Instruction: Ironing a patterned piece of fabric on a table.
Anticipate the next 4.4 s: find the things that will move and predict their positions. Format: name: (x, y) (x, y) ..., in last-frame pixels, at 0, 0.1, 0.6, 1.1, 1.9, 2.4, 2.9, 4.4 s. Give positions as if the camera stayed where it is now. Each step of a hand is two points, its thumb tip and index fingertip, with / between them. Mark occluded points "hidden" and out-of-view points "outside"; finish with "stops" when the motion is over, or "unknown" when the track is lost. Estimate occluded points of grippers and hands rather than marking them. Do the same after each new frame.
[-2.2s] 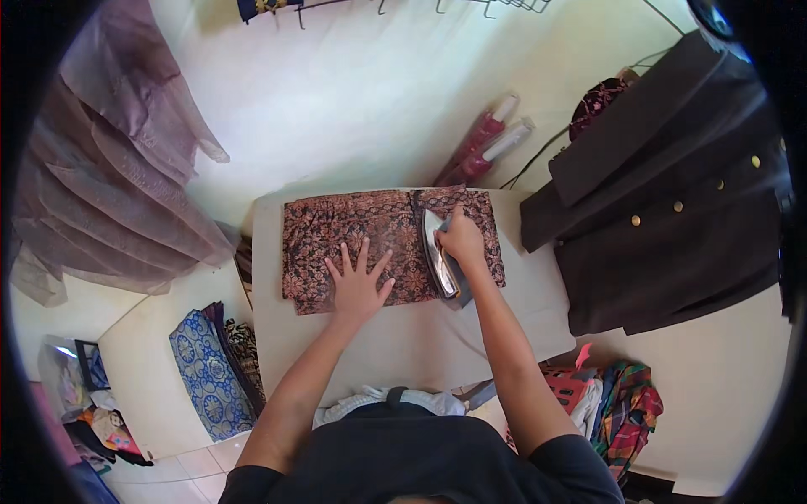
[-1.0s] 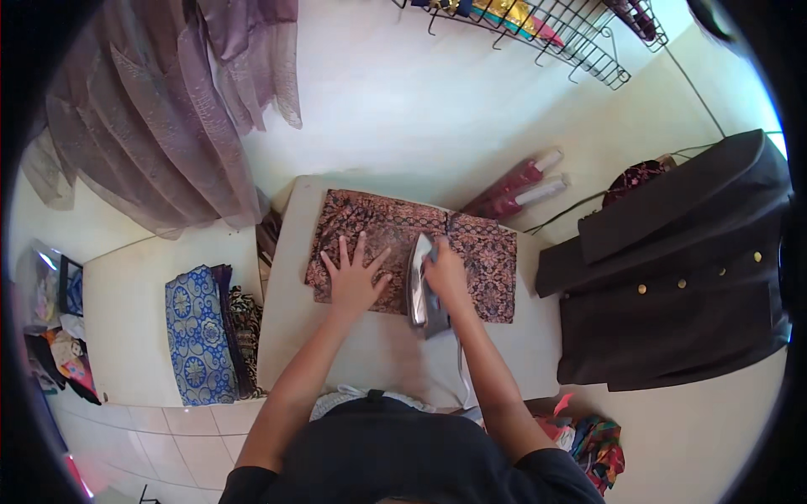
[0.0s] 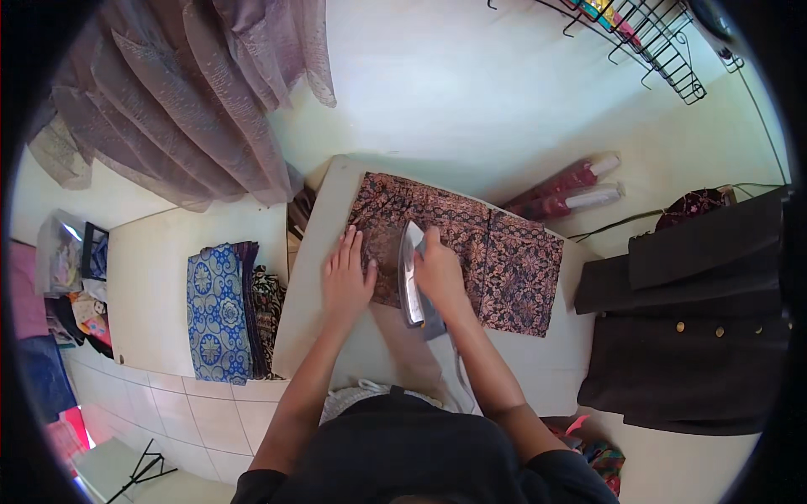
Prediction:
blue and silver clothes iron: (417, 280) (419, 272) (387, 284) (359, 291) (460, 265) (479, 323) (507, 291) (500, 259)
left hand: (371, 263)/(358, 234) (366, 262)/(355, 235) (340, 263)/(340, 234) (316, 257)/(321, 233) (430, 270)/(435, 242) (443, 279)/(430, 236) (469, 314)/(478, 288) (464, 315)/(458, 282)
right hand: (419, 251)/(431, 236) (416, 241)/(431, 227) (382, 252)/(398, 240) (343, 256)/(356, 243) (459, 231)/(475, 218) (479, 295)/(497, 281) (510, 264)/(525, 253) (499, 229)/(514, 221)

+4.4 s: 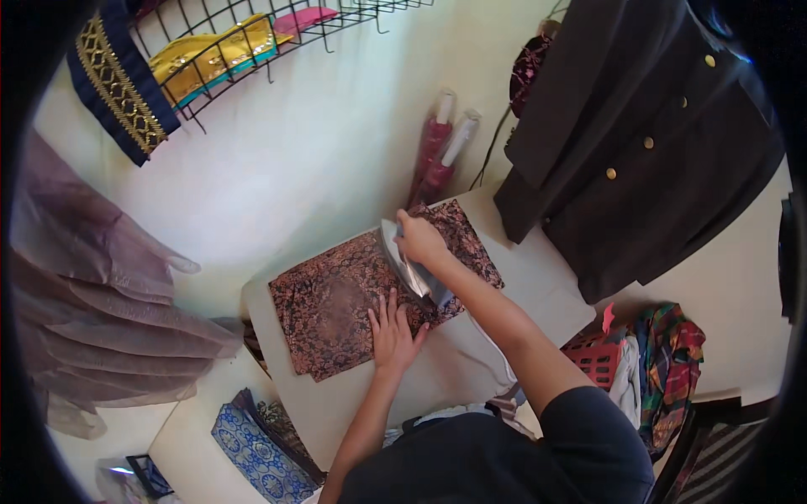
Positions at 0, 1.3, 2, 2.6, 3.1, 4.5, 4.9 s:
blue and silver clothes iron: (410, 263) (534, 248) stops
black and copper floral fabric: (378, 287) (378, 287) (380, 282) (400, 320) (473, 471) (506, 470) outside
left hand: (425, 324)/(401, 304) (321, 301)/(285, 288) (323, 327)/(297, 319) (329, 377)/(313, 370) outside/(394, 502) (388, 496)/(364, 480) outside
right hand: (397, 239)/(403, 222) (478, 234)/(486, 218) (464, 284)/(467, 268) (481, 302)/(486, 294) (534, 446)/(534, 439) (586, 344)/(574, 334) outside

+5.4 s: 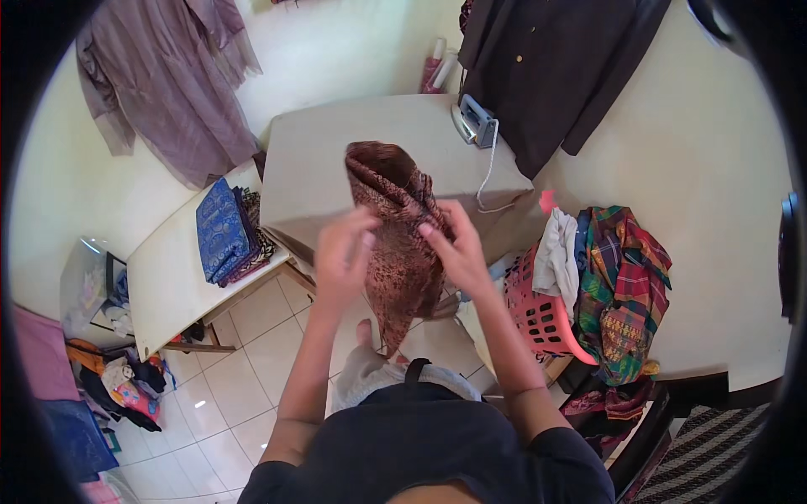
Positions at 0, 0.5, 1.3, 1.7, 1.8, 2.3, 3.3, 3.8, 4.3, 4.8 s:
blue and silver clothes iron: (473, 122) (473, 122) (473, 122) (473, 122) (473, 122) (473, 122) (410, 157) (396, 148) (376, 148) (364, 167)
black and copper floral fabric: (401, 239) (413, 208) (379, 132) (376, 131) (379, 146) stops
left hand: (385, 246)/(377, 222) (342, 143)/(337, 140) (322, 132)/(303, 125) (337, 98)/(323, 89) (340, 116)/(328, 105) (379, 138)/(379, 123) (372, 138)/(373, 123) (357, 146)/(350, 132) (342, 141)/(339, 132) (324, 141)/(327, 133)
right hand: (421, 233)/(428, 207) (489, 150)/(486, 143) (444, 108)/(449, 112) (391, 87)/(402, 88) (392, 109)/(400, 104) (392, 158)/(396, 141) (404, 143)/(421, 141) (391, 133)/(406, 130) (367, 133)/(376, 124) (354, 156)/(363, 147)

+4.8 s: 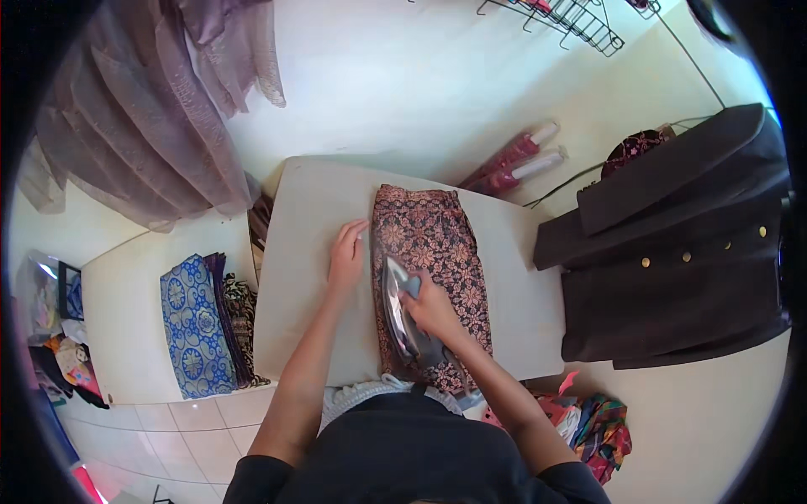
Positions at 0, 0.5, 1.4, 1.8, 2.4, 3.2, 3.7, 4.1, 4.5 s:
blue and silver clothes iron: (407, 315) (404, 309) (437, 308) (446, 297) (462, 344) (466, 345) (458, 300) (440, 336) (427, 288)
left hand: (358, 236)/(365, 223) (349, 231)/(351, 215) (386, 248)/(382, 230) unknown
right hand: (398, 290)/(412, 274) (402, 283)/(419, 268) (435, 286)/(452, 273) (446, 276)/(464, 265) (466, 328)/(481, 318) (469, 329)/(484, 319) (455, 265)/(472, 253) (435, 309)/(453, 295) (422, 259)/(439, 245)

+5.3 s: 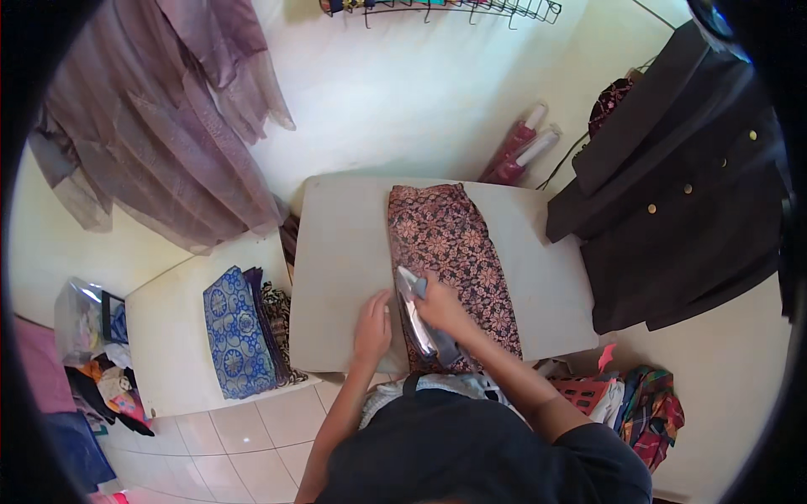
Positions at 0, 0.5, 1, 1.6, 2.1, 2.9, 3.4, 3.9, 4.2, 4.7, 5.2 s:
blue and silver clothes iron: (421, 316) (415, 278) (452, 271) (480, 315) (485, 290) (483, 297) (467, 249) (447, 319) (441, 251) (422, 285) (425, 336)
left hand: (387, 313)/(390, 294) (387, 300)/(382, 282) (430, 297)/(414, 268) (426, 300)/(410, 270) (423, 298)/(408, 268) (419, 297)/(403, 268) (421, 295)/(405, 266) (404, 293)/(401, 271) (404, 290)/(401, 269) (385, 284)/(384, 267) (373, 284)/(374, 268)
right hand: (416, 292)/(427, 272) (411, 249)/(421, 233) (449, 242)/(462, 231) (481, 289)/(496, 281) (482, 269)/(497, 259) (479, 274)/(491, 262) (460, 225)/(474, 217) (443, 296)/(456, 278) (430, 224)/(441, 212) (413, 250)/(424, 236) (421, 319)/(429, 301)

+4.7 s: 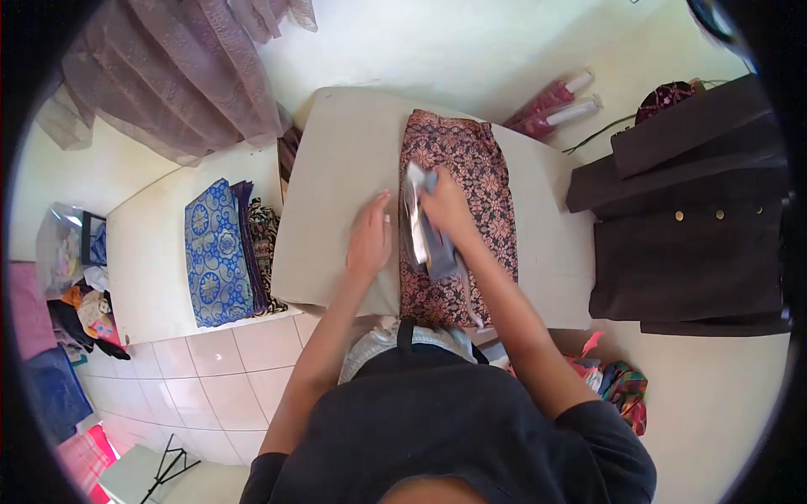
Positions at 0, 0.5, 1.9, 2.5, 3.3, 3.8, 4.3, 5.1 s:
blue and silver clothes iron: (426, 224) (421, 282) (482, 242) (495, 228) (495, 209) (481, 233) (463, 265) (430, 256)
right hand: (424, 185)/(439, 173) (421, 262)/(432, 243) (487, 215)/(503, 201) (497, 207)/(512, 197) (493, 185)/(509, 176) (482, 208)/(498, 197) (459, 241)/(473, 227) (423, 231)/(437, 216)

